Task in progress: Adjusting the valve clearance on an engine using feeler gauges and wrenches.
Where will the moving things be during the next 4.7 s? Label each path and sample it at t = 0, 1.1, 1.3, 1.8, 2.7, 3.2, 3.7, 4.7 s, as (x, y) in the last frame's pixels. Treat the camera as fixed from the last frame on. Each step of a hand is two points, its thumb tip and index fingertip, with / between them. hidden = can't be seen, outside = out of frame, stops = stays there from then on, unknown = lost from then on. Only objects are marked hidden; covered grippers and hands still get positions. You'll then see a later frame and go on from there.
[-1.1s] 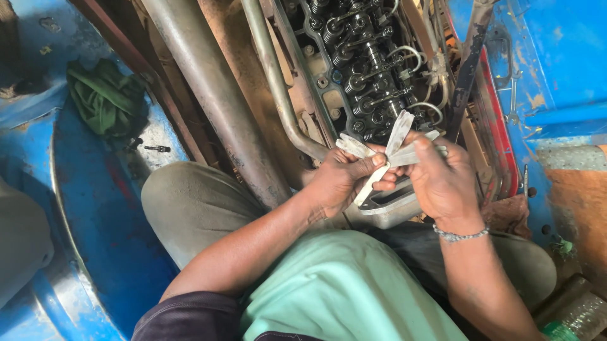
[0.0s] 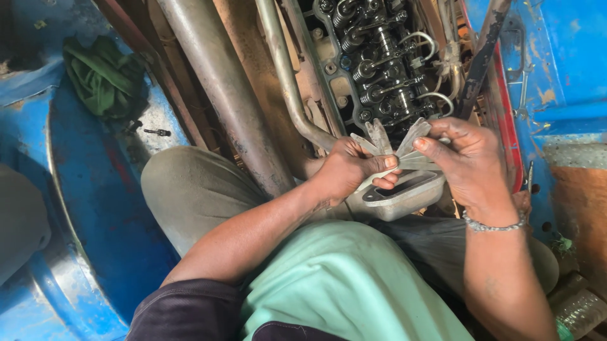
metal feeler gauge set: (398, 156) (390, 145) (393, 147) (387, 152) (375, 137) stops
left hand: (394, 160)/(395, 163) (381, 140)/(390, 146) (386, 146)/(388, 148) (326, 103)/(383, 134) (371, 127)/(378, 124) (359, 120)/(378, 115) (372, 136)/(380, 123) (366, 130)/(374, 116)
right hand: (420, 145)/(423, 130) (422, 138)/(421, 133) (410, 140)/(412, 130) (407, 135)/(406, 130) (398, 142)/(398, 132) (405, 144)/(410, 119) (414, 130)/(419, 126) (409, 134)/(420, 131)

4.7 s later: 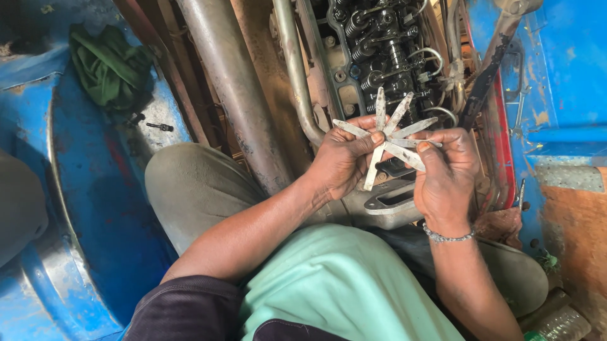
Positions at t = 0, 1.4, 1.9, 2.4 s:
metal feeler gauge set: (387, 141) (385, 142) (386, 139) (407, 134)
left hand: (378, 135)/(387, 122) (383, 133)/(389, 127) (384, 129)/(394, 119) (408, 126)/(423, 105)
right hand: (421, 142)/(433, 139) (411, 148)/(414, 135) (398, 149)/(394, 149) (410, 152)/(400, 151)

